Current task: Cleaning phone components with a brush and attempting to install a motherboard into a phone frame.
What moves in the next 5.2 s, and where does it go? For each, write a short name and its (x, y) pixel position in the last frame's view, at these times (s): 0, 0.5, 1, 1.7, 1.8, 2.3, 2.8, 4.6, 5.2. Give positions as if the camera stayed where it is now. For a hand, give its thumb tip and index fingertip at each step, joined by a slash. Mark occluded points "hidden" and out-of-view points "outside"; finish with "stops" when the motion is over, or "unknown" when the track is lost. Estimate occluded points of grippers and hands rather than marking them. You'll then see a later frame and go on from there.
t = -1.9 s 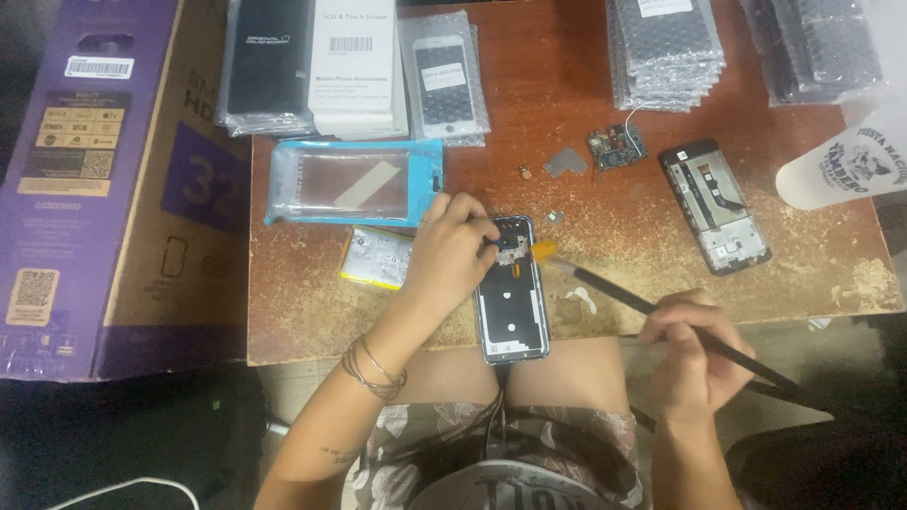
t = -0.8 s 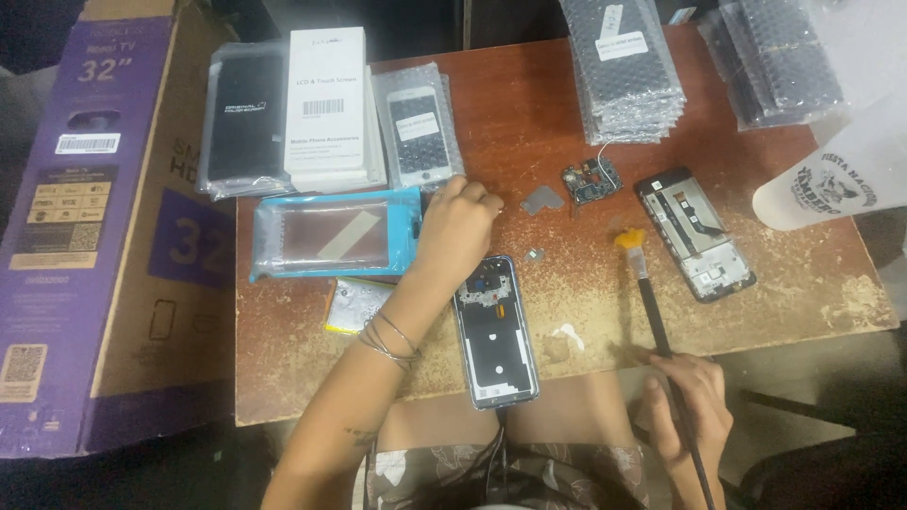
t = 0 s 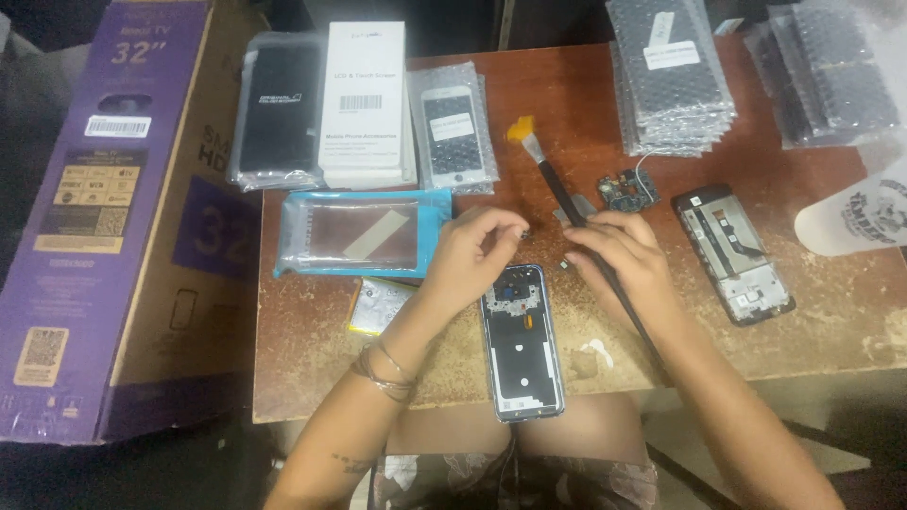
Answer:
black-handled brush with yellow bristles: (590, 245) (569, 230) (608, 219) (598, 222) (597, 221) (641, 192) (688, 271) (706, 225) (591, 223)
tiny copper-backed camera module: (524, 231) (528, 223) (545, 225) (545, 217) (545, 215) (536, 209) (520, 206) (531, 213) (550, 235)
left hand: (522, 228)/(526, 223) (520, 216)/(532, 209) (543, 226)/(547, 210) (544, 226)/(548, 209) (544, 224)/(549, 208) (538, 219)/(529, 208) (522, 207)/(514, 204) (531, 221)/(530, 209) (545, 238)/(542, 234)
right hand: (567, 253)/(563, 231) (525, 230)/(533, 212) (553, 233)/(565, 205) (554, 222)/(566, 201) (553, 222)/(566, 202) (651, 222)/(641, 201) (780, 286)/(752, 298) (725, 256)/(722, 258) (564, 253)/(594, 252)

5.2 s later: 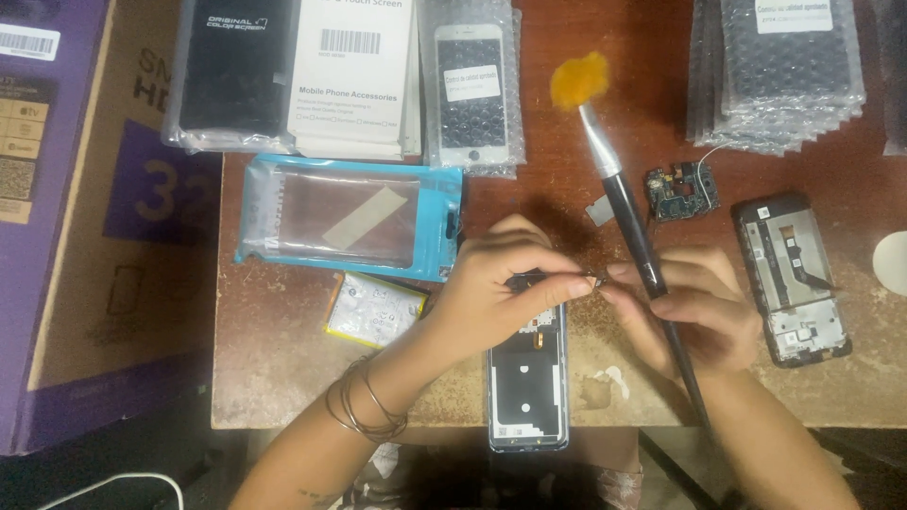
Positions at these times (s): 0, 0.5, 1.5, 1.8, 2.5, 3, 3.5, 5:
black-handled brush with yellow bristles: (649, 266) (650, 272) (649, 273) (649, 266) (565, 291) (556, 291) (574, 279) (686, 175)
tiny copper-backed camera module: (594, 280) (597, 289) (597, 295) (594, 288) (539, 307) (531, 303) (546, 290) (558, 251)
blue motherboard with white wire: (682, 191) (682, 191) (682, 191) (682, 191) (682, 191) (682, 191) (682, 191) (649, 206)
left hand: (587, 286)/(583, 279) (593, 325)/(596, 280) (598, 302)/(593, 283) (593, 293)/(591, 277) (530, 270)/(525, 262) (517, 299)/(515, 275) (516, 299)/(518, 274) (508, 234)/(506, 227)
right hand: (605, 297)/(647, 308) (619, 304)/(658, 316) (619, 313)/(673, 329) (623, 305)/(664, 320) (564, 317)/(566, 315) (555, 313)/(543, 312) (571, 306)/(564, 299) (657, 209)/(672, 200)

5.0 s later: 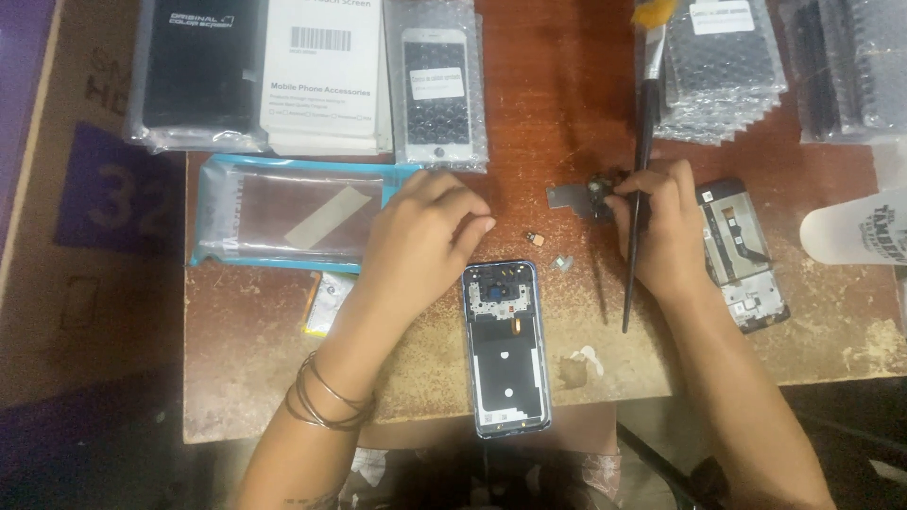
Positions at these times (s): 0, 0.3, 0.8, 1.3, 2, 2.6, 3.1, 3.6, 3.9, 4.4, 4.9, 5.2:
black-handled brush with yellow bristles: (641, 163) (624, 178) (630, 204) (639, 201) (551, 277) (565, 277) (596, 237) (618, 240) (630, 232) (633, 224) (619, 231) (600, 245)
blue motherboard with white wire: (609, 195) (609, 202) (580, 242) (564, 233) (499, 295) (505, 302) (525, 232) (534, 240) (535, 239) (542, 253) (547, 253) (523, 261)
left hand: (483, 223)/(481, 216) (481, 224)/(479, 218) (540, 253)/(546, 246) (524, 249)/(526, 241) (462, 324)/(464, 323) (499, 277)/(477, 266) (525, 268)/(502, 241) (540, 265)/(525, 245) (540, 261)/(528, 244) (552, 284)/(535, 261) (552, 296)/(532, 258) (505, 306)/(513, 225)
right hand: (617, 196)/(630, 186) (600, 227)/(621, 186) (570, 269)/(617, 258) (577, 275)/(636, 250) (528, 327)/(539, 283) (542, 331)/(560, 288) (558, 327)/(602, 255) (581, 274)/(624, 249) (588, 262)/(636, 253) (583, 264)/(635, 243) (578, 274)/(623, 247) (566, 292)/(595, 247)

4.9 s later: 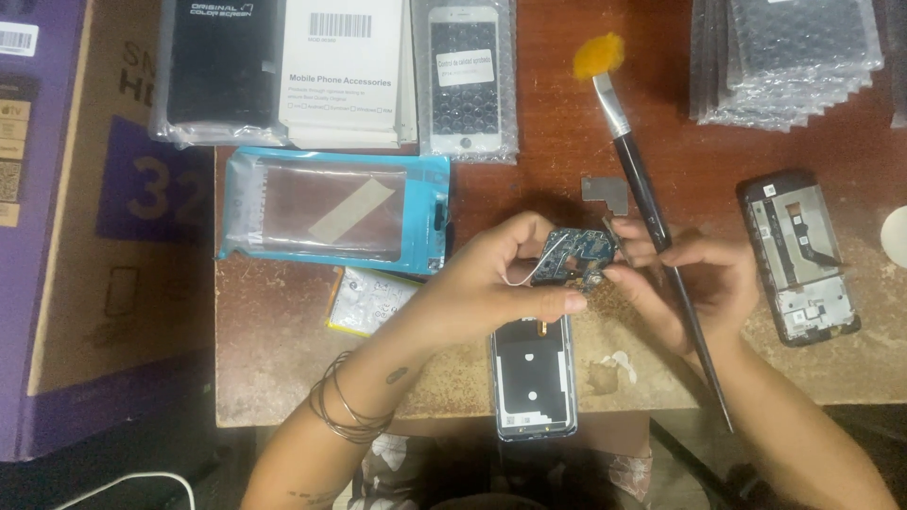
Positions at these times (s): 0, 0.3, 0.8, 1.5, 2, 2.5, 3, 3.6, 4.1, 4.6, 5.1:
black-handled brush with yellow bristles: (659, 234) (637, 247) (585, 275) (573, 275) (572, 273) (572, 277) stops
blue motherboard with white wire: (575, 256) (549, 263) (530, 288) (521, 293) stops
left hand: (579, 305)/(559, 262) (528, 310)/(539, 224) (514, 332)/(511, 254) (506, 337)/(498, 262) (504, 336)/(496, 271) (505, 335)/(496, 273) (503, 345)/(495, 272) (462, 342)/(502, 342) (479, 339)/(503, 344) (475, 332)/(502, 338) (488, 311)/(491, 338)
right hand: (610, 278)/(663, 252) (596, 296)/(631, 250) (556, 326)/(577, 279) (545, 336)/(563, 289) (549, 339)/(563, 292) (549, 325)/(559, 292) stops

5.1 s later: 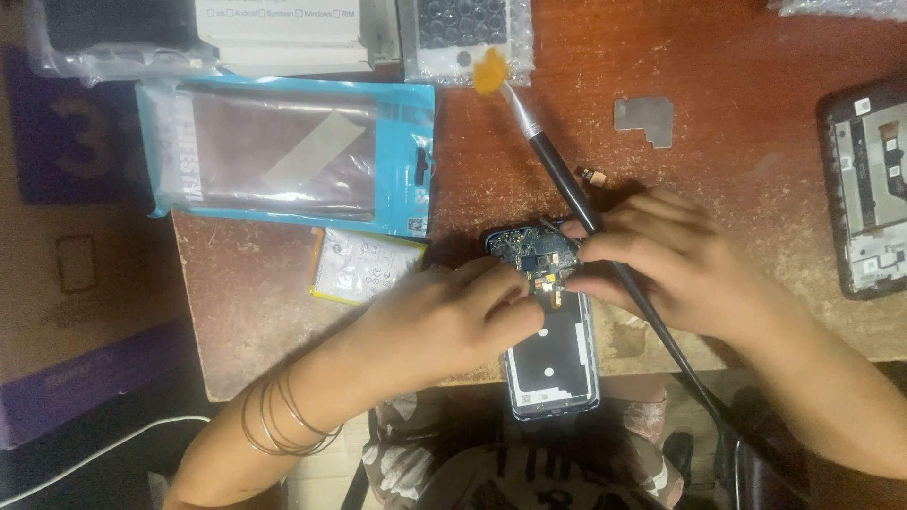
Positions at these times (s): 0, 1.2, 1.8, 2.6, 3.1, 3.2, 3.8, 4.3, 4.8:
black-handled brush with yellow bristles: (602, 241) (593, 231) (591, 228) (590, 227) (592, 228) (591, 229) (589, 228) (588, 234) (577, 240)
left hand: (496, 281)/(500, 317) (483, 269)/(502, 283) (480, 261)/(485, 283) (507, 276)/(487, 297) (505, 279)/(482, 301) (507, 279)/(486, 299) (517, 269)/(515, 291) (529, 281)/(514, 312) (534, 272)/(530, 304)
right hand: (572, 292)/(579, 254) (565, 295)/(574, 254) (560, 295)/(573, 249) (563, 294)/(572, 247) (565, 293)/(574, 248) (563, 292)/(573, 247) (566, 289)/(572, 250) (563, 293)/(571, 256) (551, 299)/(570, 263)

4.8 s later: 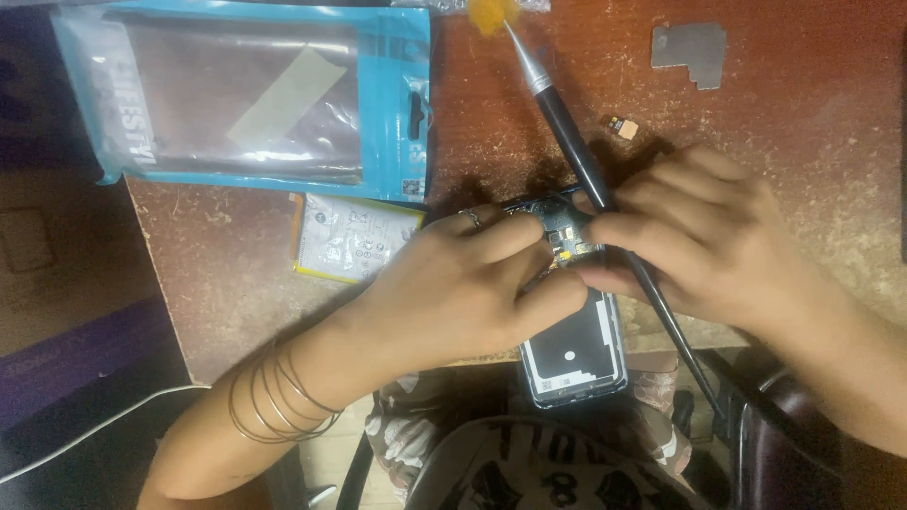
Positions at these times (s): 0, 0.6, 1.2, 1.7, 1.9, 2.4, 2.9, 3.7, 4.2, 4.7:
black-handled brush with yellow bristles: (604, 205) (602, 212) (604, 212) (602, 209) (602, 212) (614, 201) (648, 202) (643, 199) (640, 204) (646, 211)
left hand: (553, 246)/(547, 285) (511, 262)/(535, 244) (541, 272)/(520, 271) (520, 251)/(514, 261) (520, 251)/(521, 261) (544, 309)/(550, 248) (558, 292)/(557, 177) (554, 314)/(546, 213) (539, 311)/(542, 207) (541, 303)/(545, 209)
right hand: (569, 276)/(595, 233) (565, 275)/(583, 235) (565, 279)/(585, 235) (565, 280)/(583, 237) (563, 278)/(582, 235) (576, 298)/(594, 224) (607, 221)/(615, 217) (600, 229)/(609, 218) (603, 222)/(602, 222) (606, 224)/(613, 226)

